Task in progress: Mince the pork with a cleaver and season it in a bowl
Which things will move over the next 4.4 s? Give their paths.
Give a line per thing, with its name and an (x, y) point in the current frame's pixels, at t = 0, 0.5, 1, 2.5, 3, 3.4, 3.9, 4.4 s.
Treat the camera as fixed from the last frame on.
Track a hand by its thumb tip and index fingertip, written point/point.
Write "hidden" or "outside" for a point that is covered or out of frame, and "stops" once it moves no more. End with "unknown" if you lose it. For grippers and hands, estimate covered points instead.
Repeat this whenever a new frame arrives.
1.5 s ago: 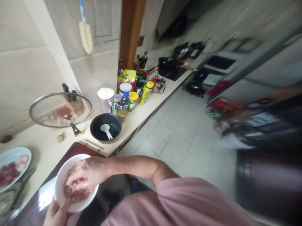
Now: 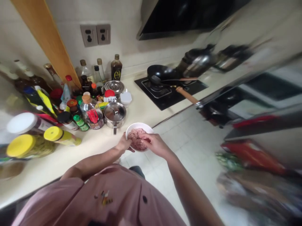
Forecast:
white bowl of minced pork: (139, 137) (148, 112) (149, 106) stops
small white plastic spoon: (126, 91) (126, 91) (126, 91) (132, 96) (132, 99) (132, 100) (134, 98) (145, 92)
white salt box lid: (126, 97) (126, 97) (126, 97) (131, 96) stops
left hand: (134, 140)/(130, 133) (147, 113)/(137, 114) (148, 111)/(141, 111) (134, 96)/(134, 96) stops
right hand: (143, 140)/(138, 137) (154, 107)/(152, 108) (149, 98)/(147, 100) (135, 92)/(133, 93) (135, 95)/(134, 98) (136, 96)/(133, 98) (137, 94)/(134, 95) (152, 87)/(151, 88)

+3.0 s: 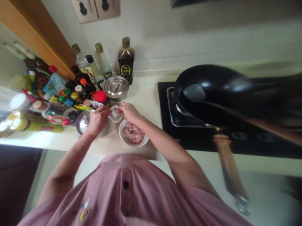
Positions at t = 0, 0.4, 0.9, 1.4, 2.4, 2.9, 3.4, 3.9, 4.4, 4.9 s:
small white plastic spoon: (118, 112) (120, 112) (123, 111) (132, 114) (150, 133) (151, 134) (151, 128) (147, 137) (143, 126) (120, 110)
right hand: (120, 111)/(119, 113) (123, 111)/(120, 112) (125, 109)/(122, 109) (140, 113)/(141, 113) (163, 136)/(165, 134) (164, 138)/(165, 135) (163, 131)/(165, 129) (159, 138)/(160, 136) (155, 128)/(156, 127) (121, 109)/(118, 109)

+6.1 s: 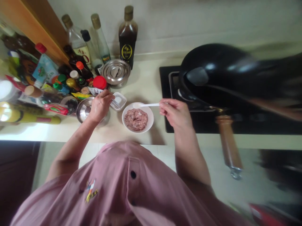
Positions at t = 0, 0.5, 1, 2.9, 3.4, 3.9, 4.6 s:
small white plastic spoon: (146, 105) (150, 111) (126, 96) (128, 98) stops
left hand: (112, 99)/(115, 99) (113, 99)/(115, 99) (112, 99)/(115, 100) (134, 128)/(130, 120) (132, 130)/(128, 120) (133, 128)/(129, 120) (133, 133)/(134, 127)
right hand: (158, 103)/(159, 103) (163, 109)/(163, 108) (126, 96)/(125, 94) (131, 129)/(129, 125) (129, 129)/(129, 128) (131, 130)/(131, 130) (133, 127)/(131, 123)

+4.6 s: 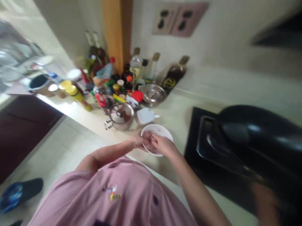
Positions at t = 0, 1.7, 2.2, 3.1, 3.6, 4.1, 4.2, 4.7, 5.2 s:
yellow-green seasoning pouch: hidden (83, 70) (82, 68) (78, 53) (64, 88) (135, 156) (137, 155) (134, 138) (126, 142)
small white pouch cap: hidden hidden hidden (72, 29) (47, 57) (159, 151) (159, 150) (152, 139) (146, 136)
left hand: (148, 146)/(151, 141) (83, 72)/(86, 71) (85, 69)/(86, 68) (69, 48)/(70, 47) (43, 78)/(47, 80) (126, 147)/(126, 149) (129, 147)/(129, 148) (127, 139)/(128, 141) (124, 135)/(124, 137)

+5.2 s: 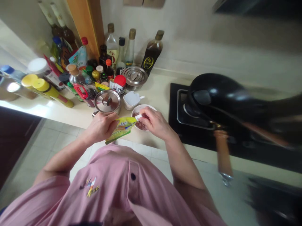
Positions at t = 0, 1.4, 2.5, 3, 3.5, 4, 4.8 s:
yellow-green seasoning pouch: (120, 128) (126, 126) (131, 119) (131, 109) (124, 116) (122, 114) (124, 118)
small white pouch cap: (139, 117) (158, 99) hidden (163, 107) stops
left hand: (117, 121)/(117, 124) (121, 122)/(121, 124) (106, 116)/(108, 99) (121, 121)/(116, 113) (115, 123)/(112, 120) (115, 124)/(111, 122) (116, 126)/(111, 127)
right hand: (139, 118)/(139, 118) (158, 103)/(156, 100) (146, 116)/(142, 112) (164, 118)/(160, 103) (179, 128)/(178, 124) (178, 127)/(176, 123) (173, 126)/(174, 123)

